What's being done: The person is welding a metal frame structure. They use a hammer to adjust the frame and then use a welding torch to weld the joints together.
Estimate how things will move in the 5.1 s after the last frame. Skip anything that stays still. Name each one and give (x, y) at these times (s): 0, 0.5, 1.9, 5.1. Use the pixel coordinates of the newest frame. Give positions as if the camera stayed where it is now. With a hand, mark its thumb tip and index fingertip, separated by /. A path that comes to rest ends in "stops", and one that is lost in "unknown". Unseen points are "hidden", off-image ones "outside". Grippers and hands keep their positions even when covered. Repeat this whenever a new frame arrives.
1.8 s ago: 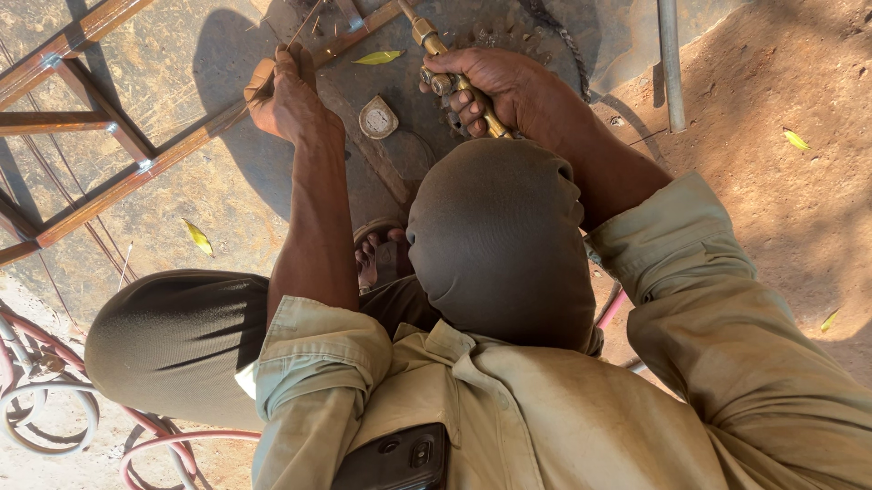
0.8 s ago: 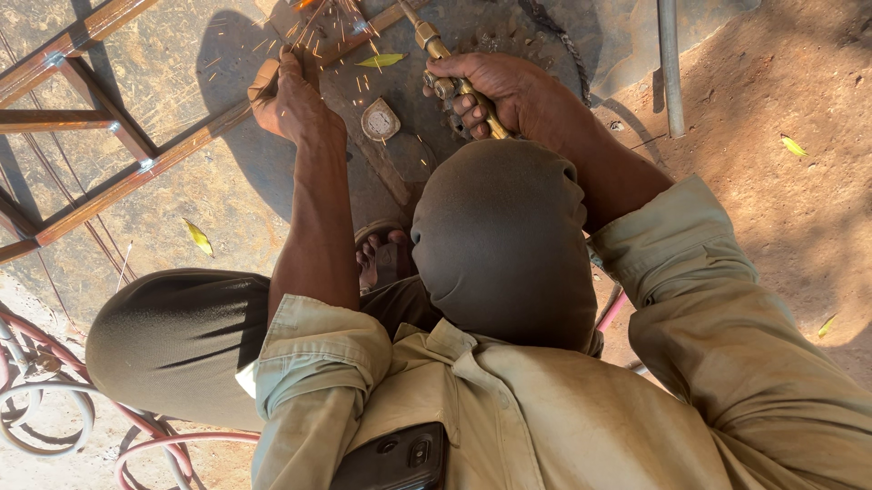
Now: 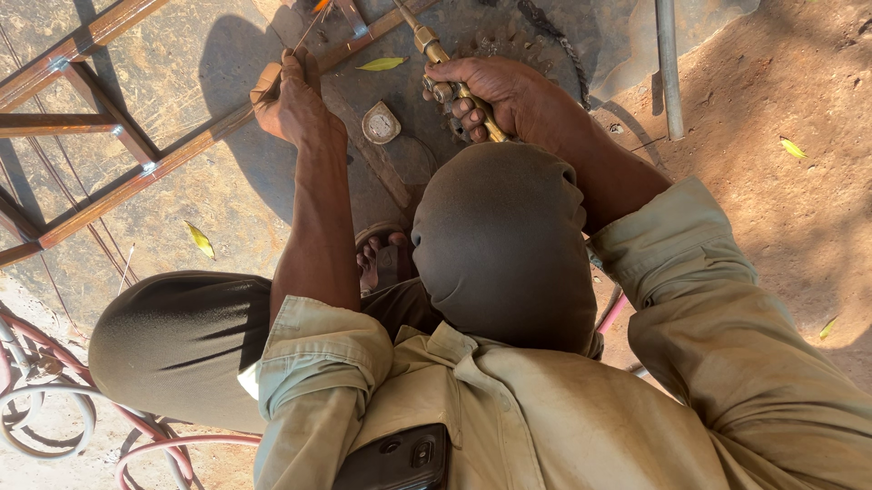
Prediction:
brass welding torch: (452, 79) (450, 78) (451, 75) (618, 116)
left hand: (284, 55)/(277, 61) (283, 53)/(276, 61) (286, 49)/(279, 57) outside
right hand: (427, 69)/(432, 99) (425, 70)/(430, 98) (427, 69)/(433, 99) (613, 159)/(610, 145)

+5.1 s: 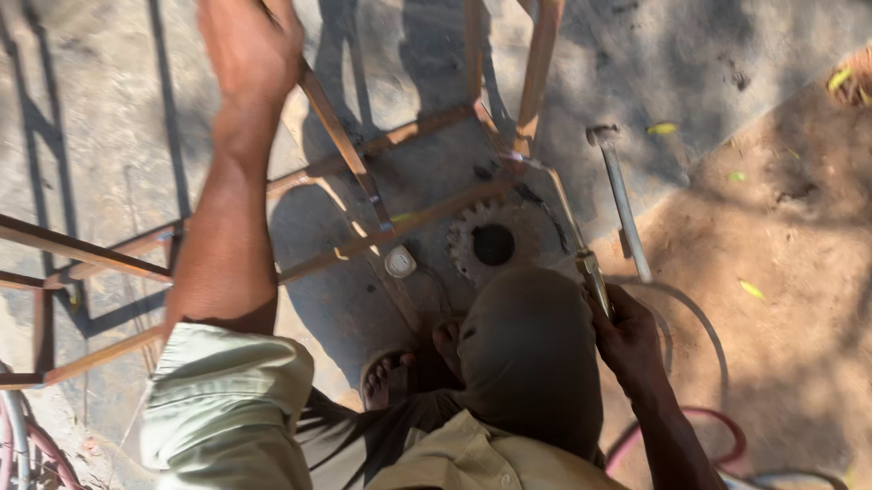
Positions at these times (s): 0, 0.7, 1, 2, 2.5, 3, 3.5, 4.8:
brass welding torch: (589, 265) (589, 235) (609, 184) outside outside outside (300, 10) outside
thin filler rod: hidden outside outside (254, 67) (248, 72) outside hidden outside
rusty square-tube metal frame: (327, 163) (259, 113) (261, 108) (219, 88) (201, 61) (225, 79) (246, 118) (260, 105)
left hand: outside outside outside (210, 19)/(246, 27) (199, 8)/(231, 16) outside unknown
right hand: (588, 300)/(586, 288) (586, 276)/(580, 275) (602, 229)/(570, 233) outside outside/(251, 15) (285, 16)/(248, 25) (287, 13)/(251, 24) (289, 8)/(261, 15)

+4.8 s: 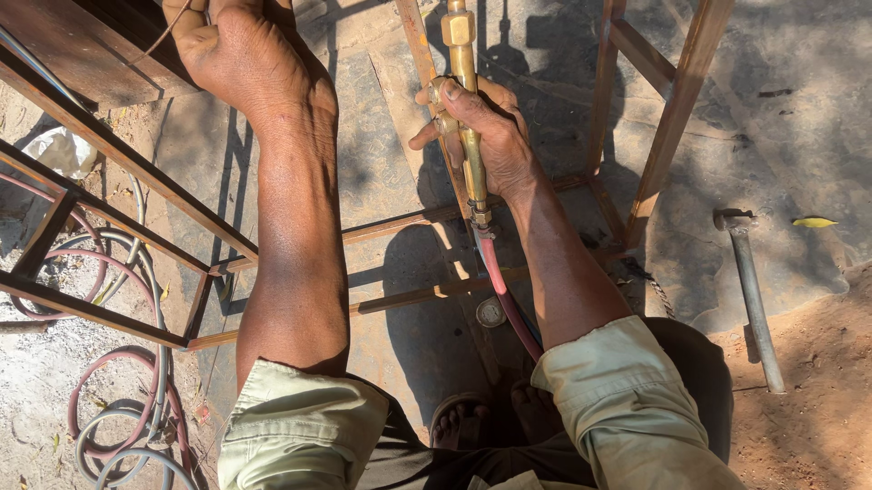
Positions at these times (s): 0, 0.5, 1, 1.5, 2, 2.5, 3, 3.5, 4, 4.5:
thin filler rod: (170, 30) (176, 23) (184, 20) (187, 13) (189, 10) (192, 8) (196, 8) stops

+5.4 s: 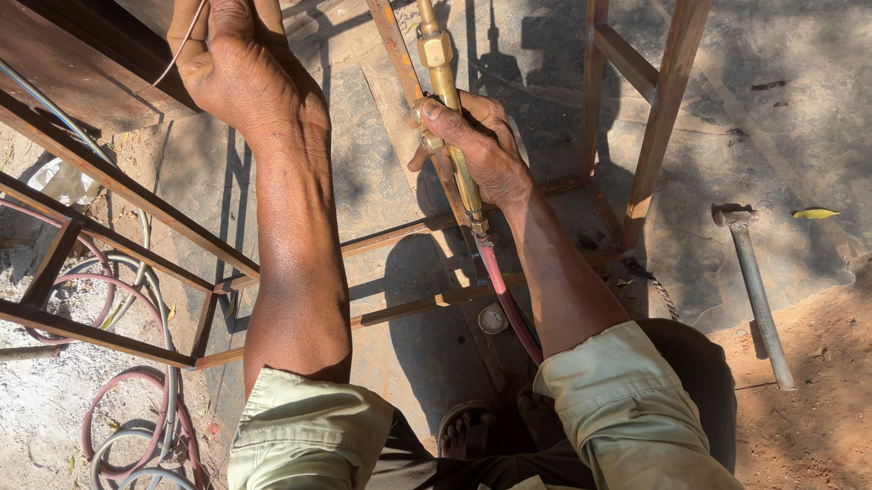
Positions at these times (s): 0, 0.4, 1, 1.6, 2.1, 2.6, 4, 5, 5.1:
brass welding torch: (444, 87) (444, 86) (445, 86) (445, 86) (446, 88) (484, 87) outside outside (853, 298)
thin filler rod: (191, 30) (192, 28) (194, 26) (196, 26) (201, 26) (105, 106) (381, 50) (443, 291) hidden
rusty square-tube metal frame: (403, 176) (403, 176) (403, 176) (403, 176) (403, 176) (376, 147) (450, 55) (427, 212) (429, 226)
left hand: outside outside outside outside outside outside (277, 66)/(292, 59) (487, 295)/(487, 271) (485, 302)/(483, 276)
right hand: (434, 112)/(417, 116) (434, 111)/(418, 116) (434, 110)/(416, 115) (433, 111)/(418, 117) (434, 112)/(417, 116) (477, 88)/(449, 105) outside outside/(813, 296) (835, 318)/(772, 311)

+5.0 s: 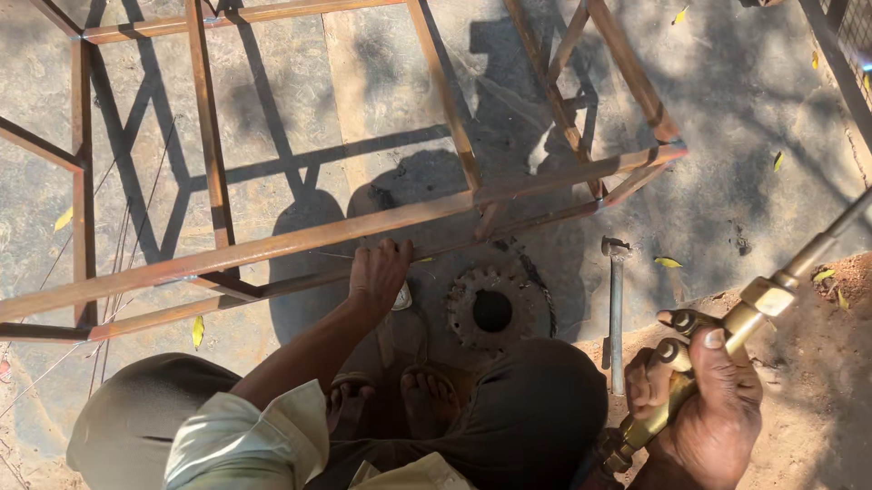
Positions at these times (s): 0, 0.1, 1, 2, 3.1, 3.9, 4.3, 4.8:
brass welding torch: (736, 327) (707, 328) (670, 343) (697, 346) (673, 361) (517, 285) (501, 273) (491, 270)
thin filler rod: (347, 256) hidden hidden hidden hidden (40, 275) (387, 216) (386, 205)
rusty square-tube metal frame: (347, 170) (344, 186) (337, 191) (348, 180) (347, 176) (304, 211) stops
left hand: (392, 270)/(398, 246) (387, 277)/(392, 251) (383, 250)/(377, 253) (212, 87)/(207, 96) (89, 145)/(89, 156) (74, 294)/(84, 287) (349, 219)/(348, 213) (366, 211)/(361, 209)
right hand: (724, 340)/(679, 320) (691, 341)/(646, 328) (660, 338)/(628, 340) (671, 335)/(649, 339) (645, 365)/(620, 368) (512, 298)/(510, 311) (498, 274)/(493, 296) (484, 265)/(476, 283)

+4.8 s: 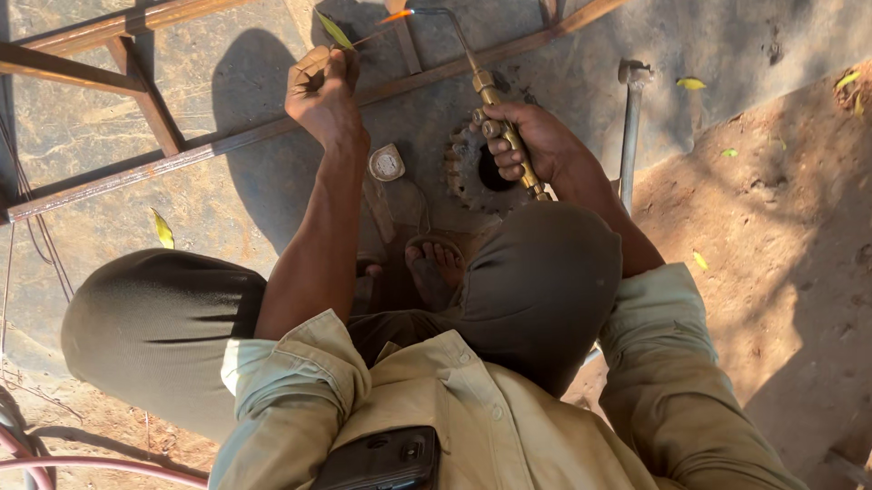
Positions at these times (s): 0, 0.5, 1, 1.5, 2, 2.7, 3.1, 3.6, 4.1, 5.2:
left hand: (334, 54)/(327, 51) (338, 56)/(334, 47) (343, 60)/(339, 50) (344, 60)/(339, 52) (342, 60)/(335, 52) (341, 61)/(336, 53) (344, 61)/(339, 53) (342, 59)/(337, 51) (345, 59)/(340, 50) (349, 51)/(348, 46)
right hand: (487, 107)/(479, 129) (476, 111)/(477, 132) (476, 113)/(471, 136) (476, 114)/(471, 136) (474, 115)/(473, 134) (471, 116)/(470, 134) (473, 115)/(470, 136) stops

